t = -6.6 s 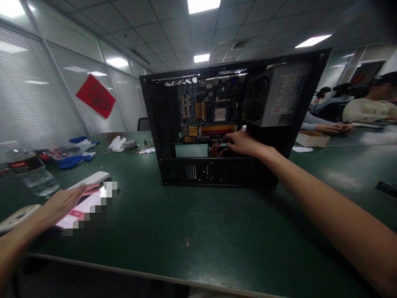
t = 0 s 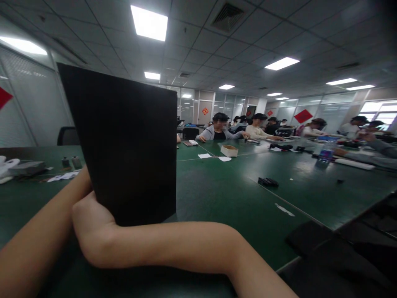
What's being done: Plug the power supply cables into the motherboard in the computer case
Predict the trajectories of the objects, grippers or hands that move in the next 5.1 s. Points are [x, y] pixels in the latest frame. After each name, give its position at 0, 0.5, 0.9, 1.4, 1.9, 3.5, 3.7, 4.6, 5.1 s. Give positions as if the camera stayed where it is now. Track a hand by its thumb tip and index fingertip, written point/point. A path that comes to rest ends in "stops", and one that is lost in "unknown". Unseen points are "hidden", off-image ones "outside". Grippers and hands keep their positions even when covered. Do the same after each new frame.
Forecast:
black open computer case: [129, 149] [132, 148] [139, 144] [152, 153] [162, 146] [166, 142] stops
right hand: [87, 207]/[95, 204] [91, 209]/[102, 205] [95, 211]/[106, 207] [139, 203]/[158, 194] [186, 172]/[191, 171] [190, 165]/[197, 163] stops

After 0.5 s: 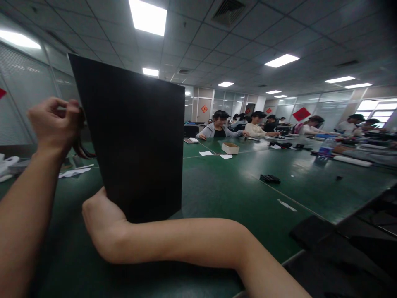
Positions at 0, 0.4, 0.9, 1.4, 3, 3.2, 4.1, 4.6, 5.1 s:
black open computer case: [135, 145] [142, 141] [154, 150] [164, 143] [168, 139] stops
right hand: [97, 206]/[107, 203] [100, 208]/[111, 204] [144, 199]/[163, 191] [189, 169]/[194, 168] [193, 162]/[199, 160] stops

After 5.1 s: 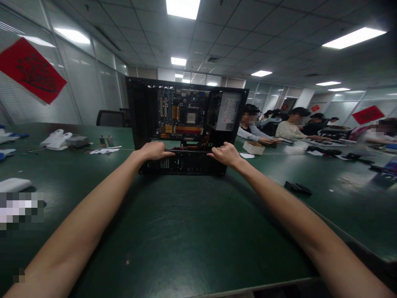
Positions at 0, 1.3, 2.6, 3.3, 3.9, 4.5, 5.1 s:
multicolored power supply cable bundle: [194, 145] hidden [194, 153] [196, 153] [195, 155] [187, 150] [220, 142]
right hand: [208, 154]/[216, 154] [229, 172]/[234, 168] [310, 250]/[311, 256] [284, 236]/[309, 247] [291, 222]/[308, 240] [188, 139]/[184, 125] [221, 124]/[230, 134]

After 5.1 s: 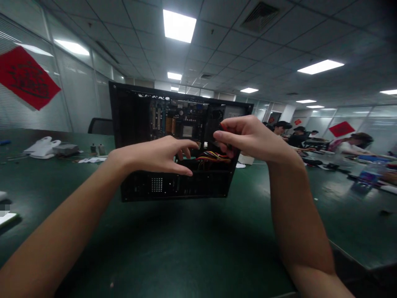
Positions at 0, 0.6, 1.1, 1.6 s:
multicolored power supply cable bundle: [212, 154] [199, 167] stops
left hand: [192, 172]/[202, 152] [192, 155]/[185, 154] [192, 158]/[189, 155] [186, 165]/[179, 167]
right hand: [212, 139]/[221, 147] [200, 156]/[199, 158] [204, 160]/[198, 154] [207, 161]/[206, 161]

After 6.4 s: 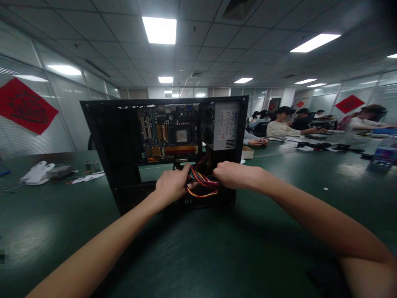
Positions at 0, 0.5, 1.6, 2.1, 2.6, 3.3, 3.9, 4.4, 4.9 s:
multicolored power supply cable bundle: [201, 180] [199, 182] [189, 175] [198, 161] [182, 170] [193, 162] [179, 169] [180, 168] [182, 168]
left hand: [195, 183]/[189, 169] [193, 183]/[193, 167] [175, 162]/[179, 145] [175, 172]/[175, 175] [160, 153]/[161, 148] [159, 149]/[159, 144] [165, 157]/[166, 156] [164, 162]/[166, 160] [178, 162]/[175, 162]
right hand: [221, 178]/[218, 181] [211, 173]/[208, 174] [185, 159]/[173, 150] [202, 142]/[188, 134] [184, 150]/[177, 144] [190, 149]/[177, 148] [188, 156]/[188, 155] [193, 162]/[191, 161] [192, 167]/[190, 162]

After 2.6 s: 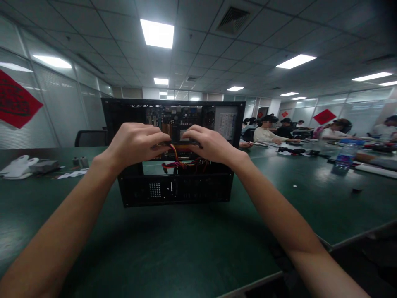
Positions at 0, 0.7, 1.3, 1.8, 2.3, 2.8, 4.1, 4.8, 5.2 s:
multicolored power supply cable bundle: [186, 162] [198, 154] [180, 164] [179, 165] [182, 165] [181, 167] [180, 165] [181, 166] [184, 166]
left hand: [169, 147]/[168, 143] [171, 142]/[169, 139] [169, 153]/[169, 153] [165, 158]/[166, 157] [178, 159]/[175, 160] [179, 160]/[176, 160] [179, 157]/[177, 155] [177, 161]/[173, 161] [178, 161]/[178, 158]
right hand: [187, 145]/[182, 141] [198, 142]/[185, 142] [189, 152]/[189, 152] [192, 159]/[189, 159] [191, 163]/[189, 159] [189, 166]/[188, 162] [188, 166]/[187, 162] [191, 162]/[188, 161] [191, 167]/[190, 165]

